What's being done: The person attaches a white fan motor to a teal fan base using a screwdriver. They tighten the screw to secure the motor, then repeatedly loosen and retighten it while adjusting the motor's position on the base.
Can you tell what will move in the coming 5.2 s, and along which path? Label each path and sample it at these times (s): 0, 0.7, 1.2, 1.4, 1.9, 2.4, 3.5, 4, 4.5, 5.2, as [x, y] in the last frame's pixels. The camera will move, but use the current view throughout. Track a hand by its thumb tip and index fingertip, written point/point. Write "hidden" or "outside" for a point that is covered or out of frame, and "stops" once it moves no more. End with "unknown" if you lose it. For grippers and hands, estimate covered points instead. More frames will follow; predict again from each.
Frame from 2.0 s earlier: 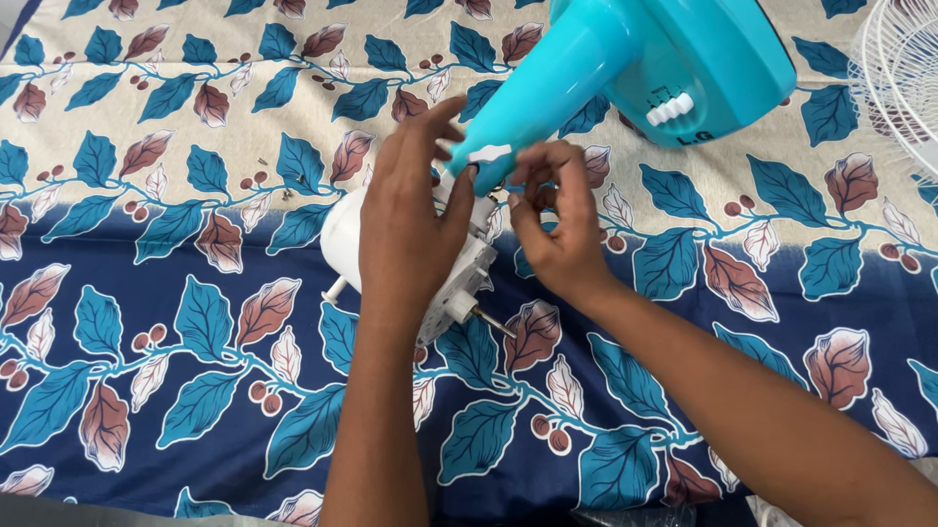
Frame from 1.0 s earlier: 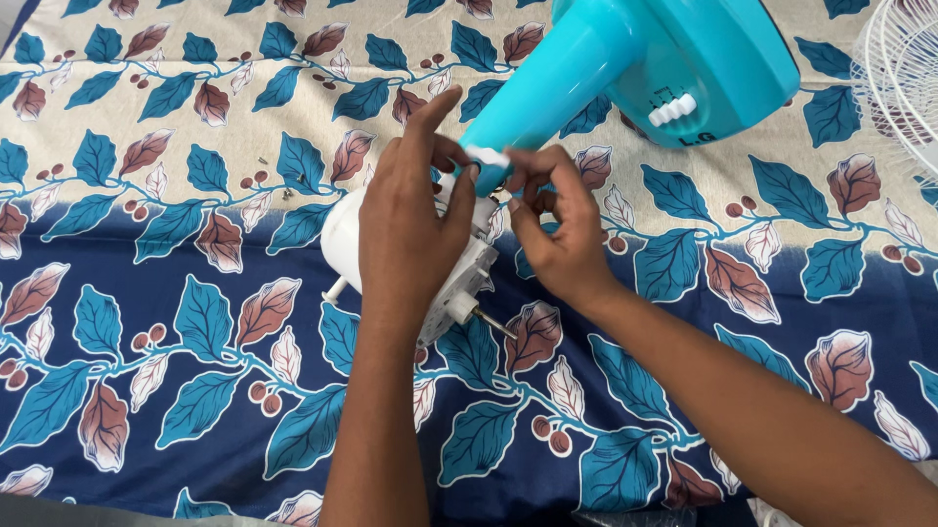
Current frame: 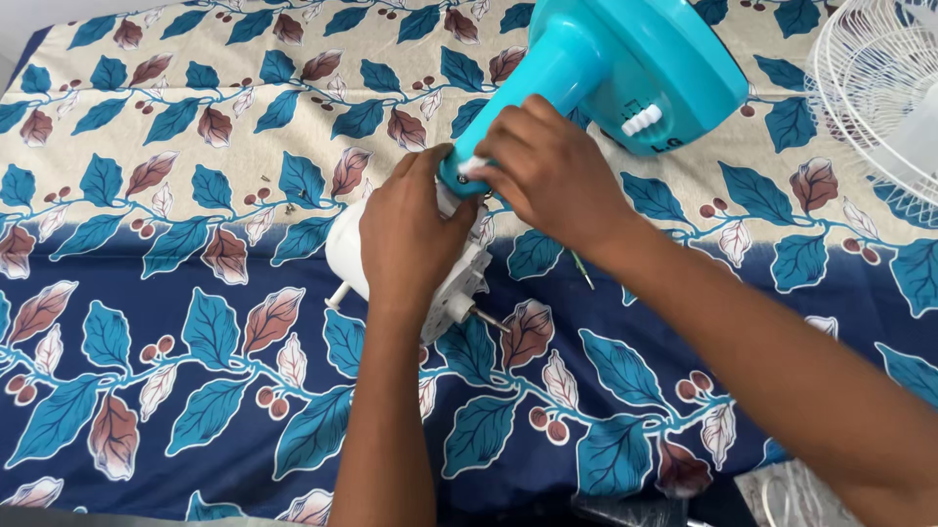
white fan motor: [406, 263] [408, 268] [409, 264] [409, 262] [411, 264] [410, 263] [407, 261] [405, 260] [404, 265] [440, 259]
white wing knob: [473, 165] hidden hidden hidden hidden hidden hidden hidden hidden [494, 159]
left hand: [476, 203]/[447, 147] [479, 203]/[448, 149] [482, 201]/[448, 152] [479, 198]/[447, 150] [488, 183]/[447, 148] [477, 197]/[450, 149] [481, 198]/[448, 160] [478, 199]/[447, 159] [479, 201]/[445, 164] [425, 149]/[402, 121]
right hand: [473, 176]/[484, 158] [466, 179]/[498, 156] [506, 155]/[460, 160] [501, 170]/[481, 163] [488, 182]/[490, 146] [469, 165]/[496, 146] [465, 179]/[503, 149] [499, 153]/[455, 146] [493, 150]/[486, 142] [572, 193]/[571, 156]

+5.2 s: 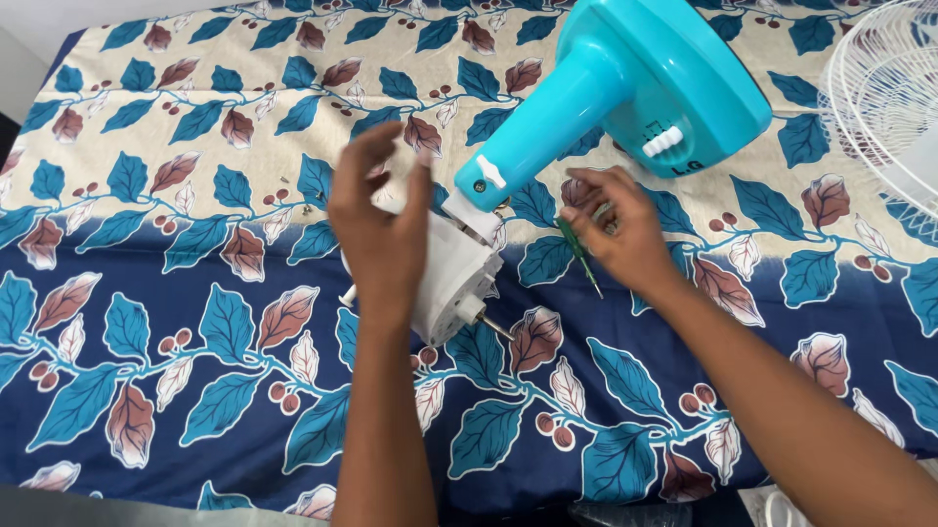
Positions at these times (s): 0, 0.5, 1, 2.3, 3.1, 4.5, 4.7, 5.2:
white fan motor: [434, 274] [434, 274] [434, 274] [434, 274] [387, 206] outside outside outside
teal fan base: [623, 88] [623, 88] [623, 88] [629, 77] [664, 91] [603, 238] [600, 241] [580, 202]
white wing knob: [491, 173] [491, 173] [491, 173] [491, 173] [514, 112] hidden hidden hidden
left hand: [423, 159]/[400, 132] [395, 157]/[384, 150] [404, 163]/[389, 157] [422, 305]/[364, 266] [391, 307]/[257, 213] [788, 59]/outside [802, 70]/outside outside
right hand: [569, 206]/[569, 169] [597, 190]/[593, 184] [591, 192]/[584, 189] [538, 182]/[500, 129] [510, 142]/[505, 99] [583, 101]/[594, 35] [582, 101]/[602, 40] [569, 115]/[566, 88]

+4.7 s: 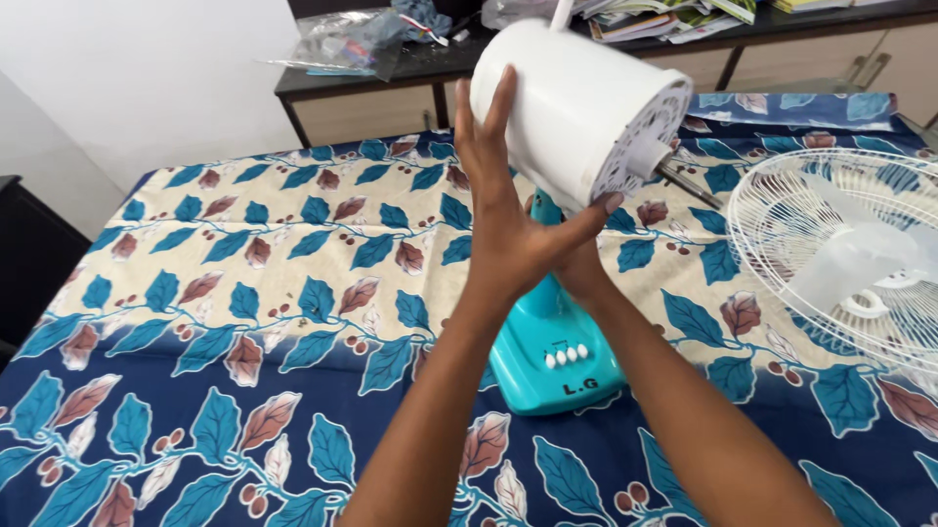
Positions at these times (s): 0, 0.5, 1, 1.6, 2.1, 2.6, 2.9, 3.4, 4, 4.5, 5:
white fan motor: [580, 114] [567, 78] [567, 70] [579, 79] [553, 89] [561, 90] [565, 95] [568, 94] [561, 94] [565, 93] [582, 99]
teal fan base: [553, 325] [538, 294] [538, 283] [540, 288] [538, 291] [552, 290] [552, 290] [540, 285] stops
left hand: [615, 210]/[512, 92] [582, 153]/[498, 32] [560, 167]/[497, 37] [555, 159]/[518, 29] [553, 199]/[449, 73] [548, 258]/[511, 208] [557, 263]/[510, 208] [491, 244]/[465, 216] [222, 360]/[186, 336] [210, 378]/[168, 357] [291, 305]/[285, 291]
right hand: [524, 220]/[536, 181] [520, 230]/[517, 211] [519, 229]/[515, 211] [525, 232]/[520, 204] [522, 235]/[521, 210] [525, 233]/[525, 198] [529, 233]/[524, 196] [527, 232]/[519, 195] [527, 244]/[520, 207] [525, 245]/[520, 217] [528, 246]/[524, 209]

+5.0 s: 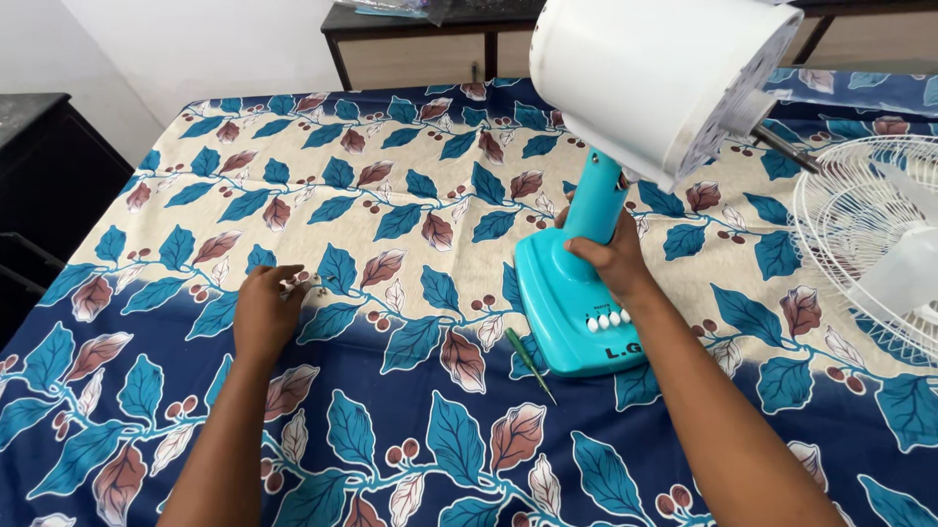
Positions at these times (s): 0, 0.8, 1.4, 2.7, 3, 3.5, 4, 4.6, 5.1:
white fan motor: [660, 81] [650, 78] [646, 72] [672, 57] [668, 56] [647, 39] [634, 63] [646, 63] [647, 53]
small metal screw: [293, 284] [314, 278] [648, 281] [767, 115] [759, 116] [739, 128] [711, 141] [711, 141] [631, 222]
left hand: [306, 283]/[301, 268] [316, 274]/[312, 269] [634, 284]/[628, 271] [693, 128]/outside [675, 120]/outside [616, 106]/[563, 20] [678, 203]/[585, 109] [689, 172]/[588, 66] [693, 170]/[586, 62]
right hand: [573, 245]/[571, 201] [573, 246]/[574, 200] [702, 330]/[710, 273] [777, 114]/[778, 97] [761, 131]/[775, 109] [739, 147]/[755, 119] [710, 156]/[722, 133] [709, 161]/[725, 135] [635, 240]/[652, 210]

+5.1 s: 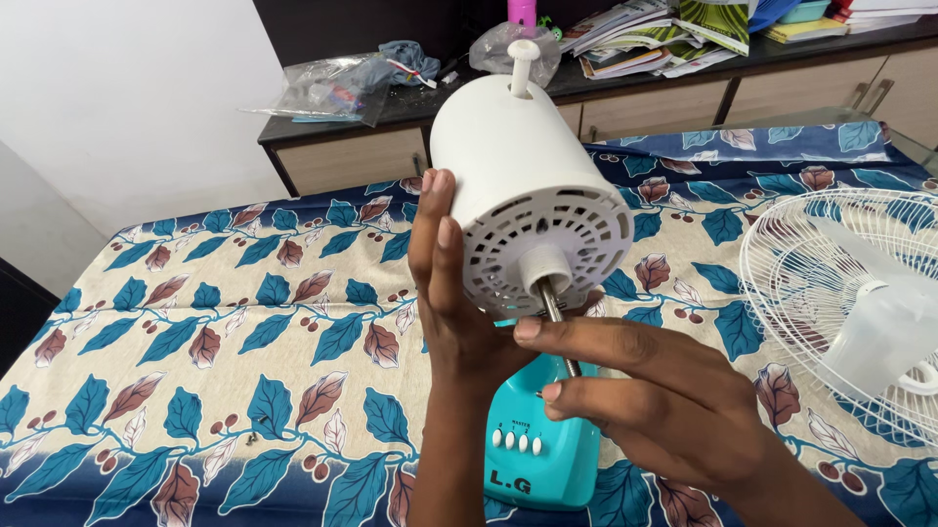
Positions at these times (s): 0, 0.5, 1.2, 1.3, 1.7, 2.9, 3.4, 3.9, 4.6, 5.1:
white fan motor: [528, 195] [525, 195] [526, 190] [526, 190] [526, 187] [519, 187] [510, 190] stops
small metal screw: [539, 394] [549, 408] [546, 410] [547, 410] [545, 410] [601, 333] [551, 228] [546, 232] [540, 232] [537, 234]
left hand: [610, 298]/[451, 227] [601, 288]/[457, 232] [590, 286]/[463, 224] [590, 286]/[463, 224] [597, 282]/[464, 229] [587, 269]/[483, 211] [580, 268]/[482, 222] [577, 268]/[483, 220] stops
right hand: [552, 405]/[559, 380] [555, 416]/[563, 393] [556, 411]/[559, 390] [551, 413]/[559, 389] [549, 415]/[557, 391] [598, 342]/[617, 319] [549, 255]/[563, 225] [547, 255]/[561, 231] [542, 249]/[551, 226] [526, 250]/[562, 196]

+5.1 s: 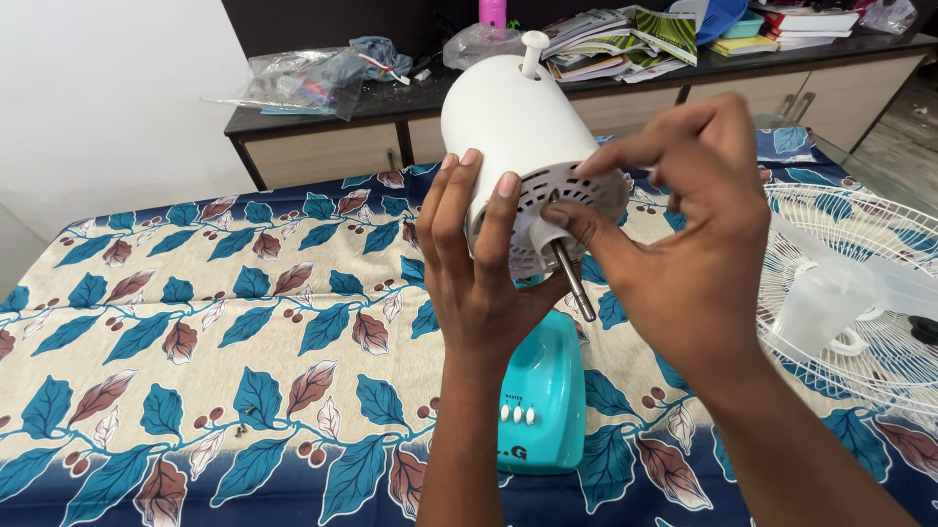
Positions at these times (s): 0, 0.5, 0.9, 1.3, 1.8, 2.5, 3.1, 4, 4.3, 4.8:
green screwdriver: hidden hidden hidden hidden hidden hidden hidden hidden [399, 435] [719, 264]
left hand: [578, 234]/[507, 187] [587, 238]/[507, 186] [583, 244]/[511, 187] [578, 247]/[515, 181] [579, 246]/[507, 183] [591, 246]/[507, 186] [593, 253]/[504, 182] [615, 269]/[522, 186] [609, 260]/[519, 177] [608, 252]/[514, 172]
right hand: [548, 215]/[585, 162] [555, 209]/[560, 135] [558, 202]/[564, 128] [555, 210]/[564, 132] [558, 216]/[561, 135] [558, 207]/[563, 132] [598, 227]/[601, 138] outside [366, 468]/[360, 428] [723, 294]/[743, 270]

